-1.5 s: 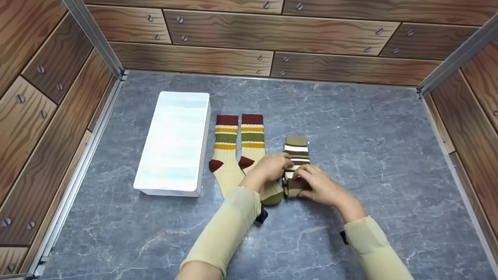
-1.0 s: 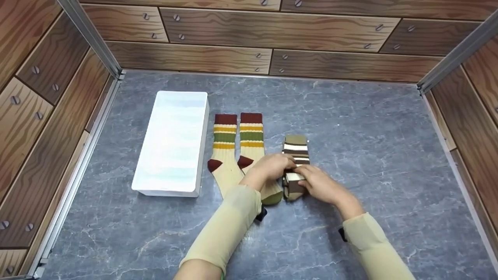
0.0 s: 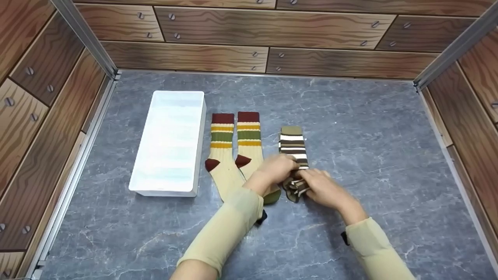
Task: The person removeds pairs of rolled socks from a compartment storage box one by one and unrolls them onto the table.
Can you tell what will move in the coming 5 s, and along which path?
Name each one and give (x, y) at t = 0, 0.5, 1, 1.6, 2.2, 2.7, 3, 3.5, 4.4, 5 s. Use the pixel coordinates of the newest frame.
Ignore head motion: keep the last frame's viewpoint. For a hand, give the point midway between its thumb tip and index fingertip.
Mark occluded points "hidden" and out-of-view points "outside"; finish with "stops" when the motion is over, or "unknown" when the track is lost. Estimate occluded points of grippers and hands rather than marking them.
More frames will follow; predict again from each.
brown and white striped sock: (295, 165) (295, 161) (295, 158) stops
brown and white striped sock: (293, 166) (293, 162) (294, 159) (292, 159) (289, 158) (290, 157) (291, 157) (291, 158) (288, 161) (288, 161)
left hand: (300, 170) (299, 167) (300, 171) (297, 167) (302, 175) (301, 170) (301, 169) (301, 170) (287, 162) (285, 156)
right hand: (306, 185) (308, 187) (308, 187) (310, 191) (307, 190) (312, 192) (314, 198) (313, 203) (308, 164) (305, 157)

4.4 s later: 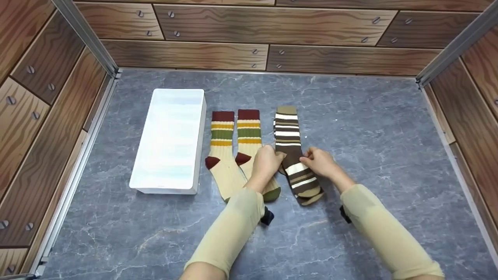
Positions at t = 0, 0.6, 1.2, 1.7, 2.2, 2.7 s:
brown and white striped sock: (292, 156) (292, 156) (291, 153) (296, 150) (318, 153) hidden
left hand: (287, 160) (285, 154) (286, 150) (292, 145) (313, 150) unknown
right hand: (309, 161) (305, 155) (302, 147) (308, 142) (330, 144) unknown

